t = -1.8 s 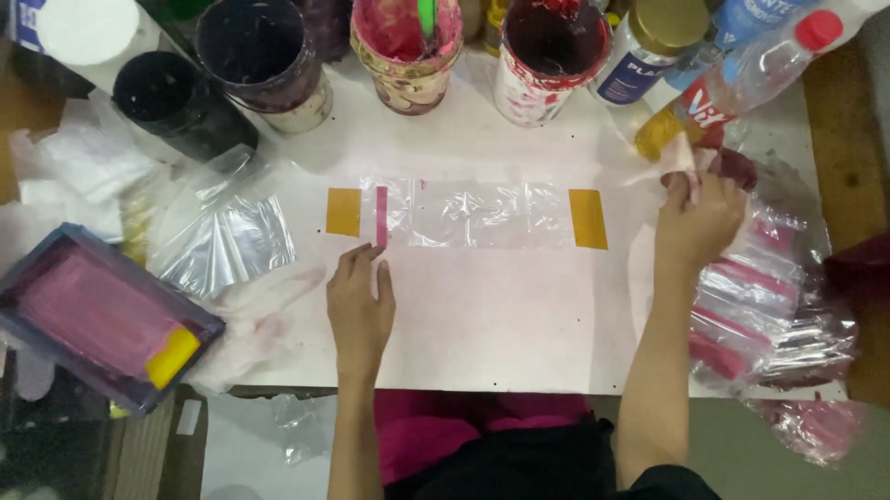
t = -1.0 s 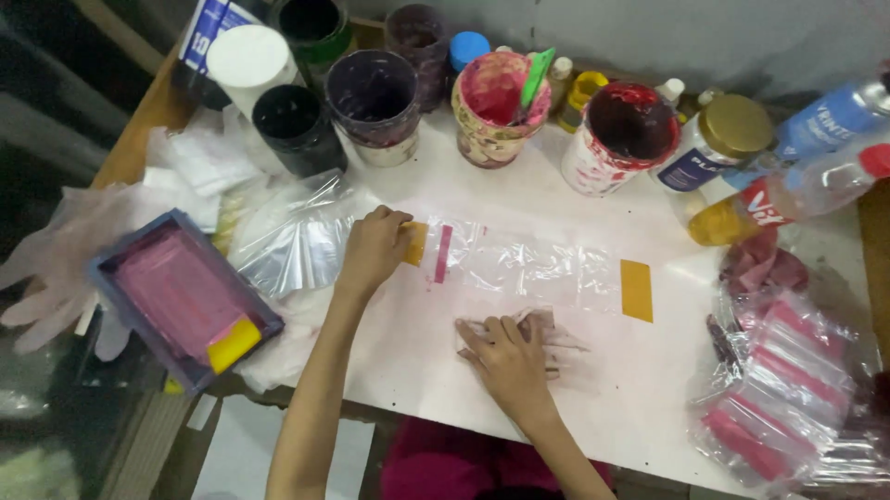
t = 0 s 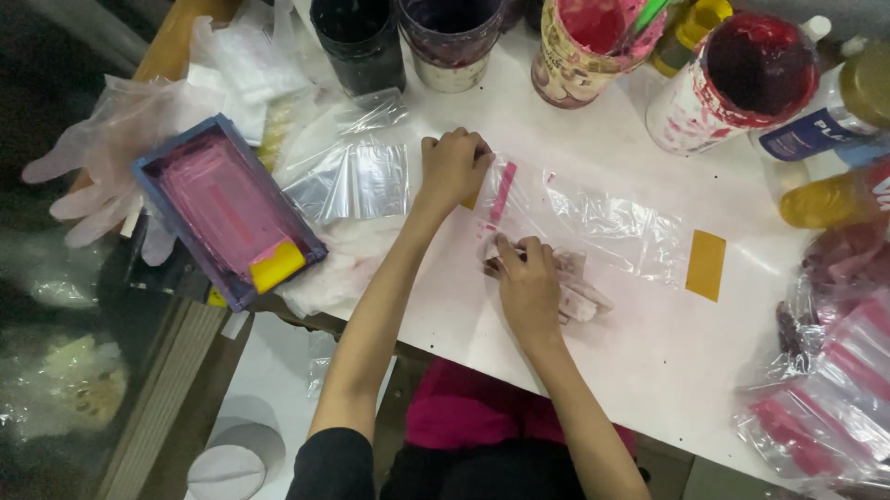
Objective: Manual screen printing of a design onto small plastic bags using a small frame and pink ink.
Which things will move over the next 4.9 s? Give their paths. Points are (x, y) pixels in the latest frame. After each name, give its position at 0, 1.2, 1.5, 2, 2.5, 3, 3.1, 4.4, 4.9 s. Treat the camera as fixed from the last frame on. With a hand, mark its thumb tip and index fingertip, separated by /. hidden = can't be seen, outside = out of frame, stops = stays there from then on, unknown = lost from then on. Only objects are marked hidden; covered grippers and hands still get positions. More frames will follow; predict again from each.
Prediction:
ink-stained pale pink rag: (559, 282) (548, 274) (538, 254) (534, 259) (533, 259) (525, 291) (530, 309) (676, 230) (614, 199)
left hand: (487, 159)/(486, 155) (489, 151)/(488, 150) (491, 152)/(490, 151) (491, 151)/(488, 150) (489, 152)/(485, 151) (487, 155)/(484, 153) (487, 156)/(484, 154) (571, 280)/(545, 235) (571, 278)/(538, 235)
right hand: (499, 261)/(502, 242) (487, 260)/(476, 245) (468, 240)/(469, 221) (465, 248)/(465, 230) (463, 254)/(462, 231) (447, 295)/(452, 267) (454, 314)/(455, 284) (611, 210)/(611, 185) (535, 217)/(532, 202)

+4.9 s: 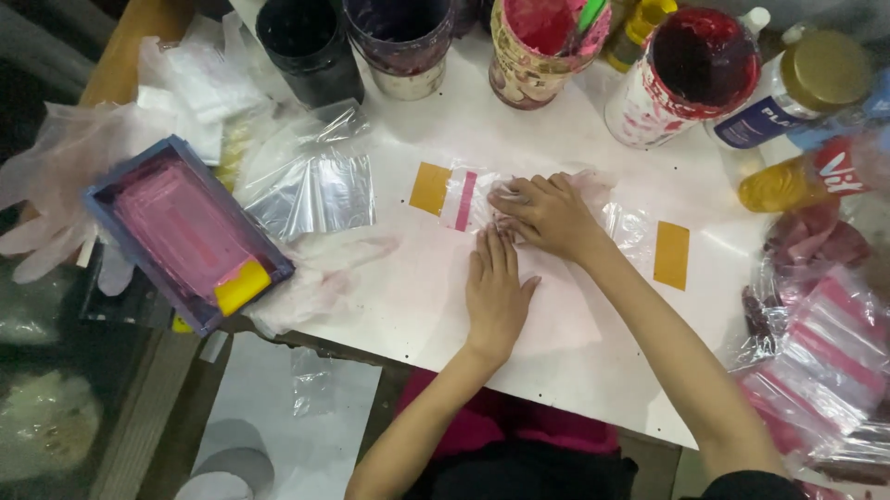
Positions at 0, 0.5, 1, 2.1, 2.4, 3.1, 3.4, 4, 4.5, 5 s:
ink-stained pale pink rag: (570, 199) (567, 165) (559, 183) (598, 173) stops
left hand: (541, 278)/(505, 238) (538, 276)/(503, 237) (538, 275)/(504, 237) (537, 287)/(501, 239) (559, 274)/(547, 206) (460, 197)/(441, 147) (535, 261)/(534, 212) (382, 252)/(361, 209) (169, 312)/(136, 313) (168, 321)/(159, 322)
right hand: (500, 221)/(497, 205) (503, 179)/(499, 164) (517, 208)/(506, 207) (677, 173)/(688, 132) (702, 141)/(741, 69) (668, 164)/(746, 143) (549, 142)/(565, 79) (538, 173)/(596, 144) (279, 274)/(287, 222) (244, 317)/(262, 237)

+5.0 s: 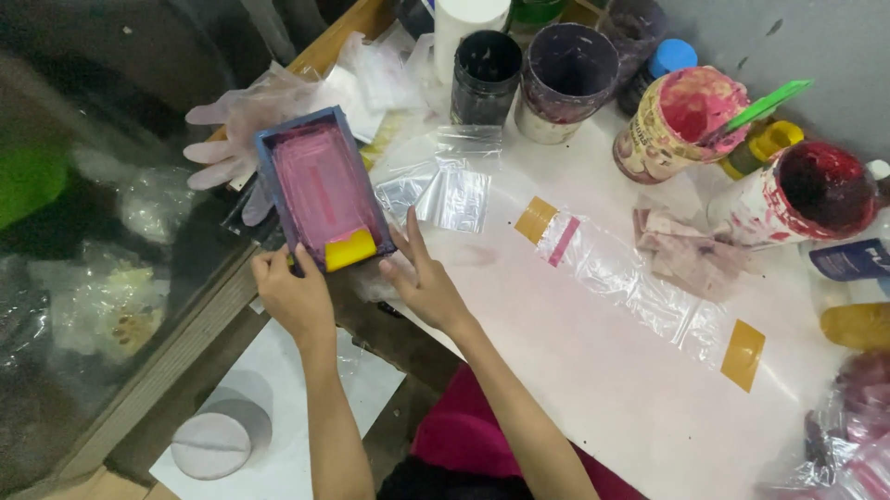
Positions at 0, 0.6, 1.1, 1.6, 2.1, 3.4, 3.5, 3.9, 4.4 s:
ink-stained pale pink rag: (690, 251) (690, 251) (690, 251) (714, 242) (845, 384) stops
small blue screen printing frame with pink mesh: (324, 192) (451, 199) (600, 274) (615, 281) (625, 275) stops
left hand: (299, 250)/(290, 249) (406, 251)/(397, 242) (547, 299)/(538, 289) (567, 301)/(557, 291) (577, 289)/(570, 280) (580, 296)/(573, 285) stops
right hand: (378, 264)/(410, 206) (512, 299)/(523, 257) (676, 344)/(668, 323) (704, 259)/(701, 240) (727, 302)/(700, 277) (704, 332)/(707, 315) (665, 331)/(677, 312) (654, 335)/(683, 316) (654, 337)/(679, 317)

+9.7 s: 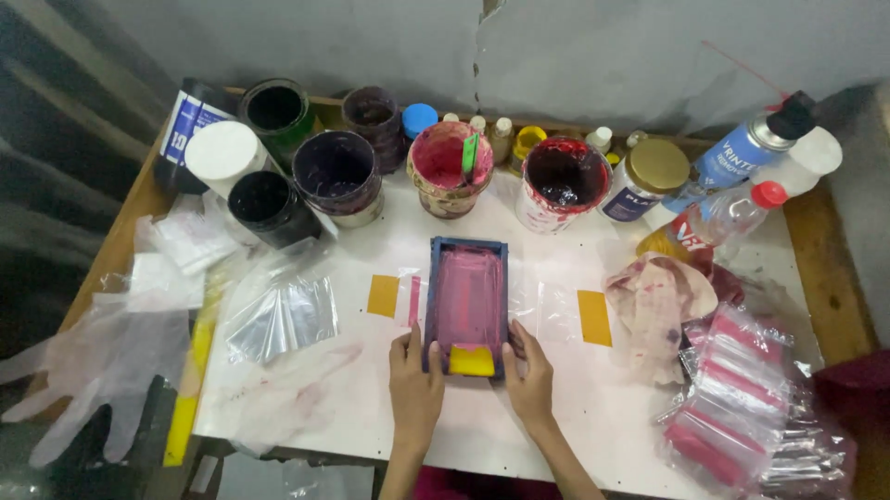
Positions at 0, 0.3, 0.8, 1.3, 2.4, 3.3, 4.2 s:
small yellow squeegee: (471, 361) (471, 361) (466, 363) (463, 329) (464, 270) (466, 328) (466, 291)
left hand: (433, 347)/(416, 322) (481, 390)/(431, 335) (492, 389)/(430, 339) (499, 374)/(422, 334) (501, 371)/(420, 330) (501, 374)/(421, 335) (500, 383)/(425, 333)
right hand: (506, 348)/(513, 322) (491, 373)/(494, 345) (474, 379)/(471, 370) (468, 335)/(468, 339) (473, 278)/(461, 268) (489, 339)/(458, 328) (472, 296)/(465, 299)

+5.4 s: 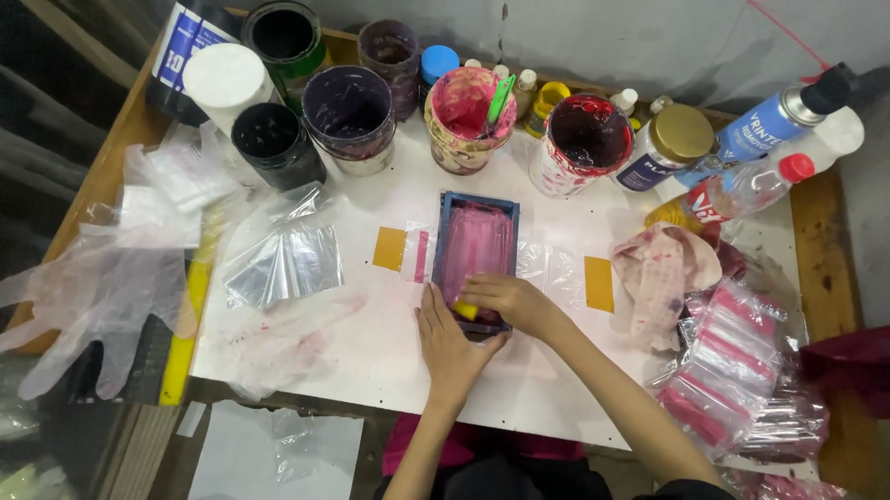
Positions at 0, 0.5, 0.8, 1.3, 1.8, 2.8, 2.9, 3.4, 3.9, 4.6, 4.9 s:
small yellow squeegee: (467, 308) (486, 279) (478, 226) (472, 281) (469, 222) (461, 301) (462, 304) (471, 224) (467, 287) (467, 227) (465, 273)
left hand: (510, 341)/(436, 287) (514, 341)/(435, 288) (514, 341)/(434, 288) (513, 340)/(435, 289) (512, 340)/(434, 287) (478, 335)/(435, 289) (483, 338)/(434, 288) (513, 333)/(431, 284) (500, 334)/(432, 287) (511, 331)/(433, 284) (498, 332)/(435, 286)
right hand: (480, 297)/(461, 300) (502, 266)/(484, 272) (485, 230)/(478, 224) (487, 284)/(474, 279) (482, 225)/(471, 217) (471, 316)/(459, 296) (478, 318)/(455, 302) (481, 226)/(462, 221) (495, 301)/(465, 284) (482, 238)/(460, 219) (486, 288)/(460, 267)

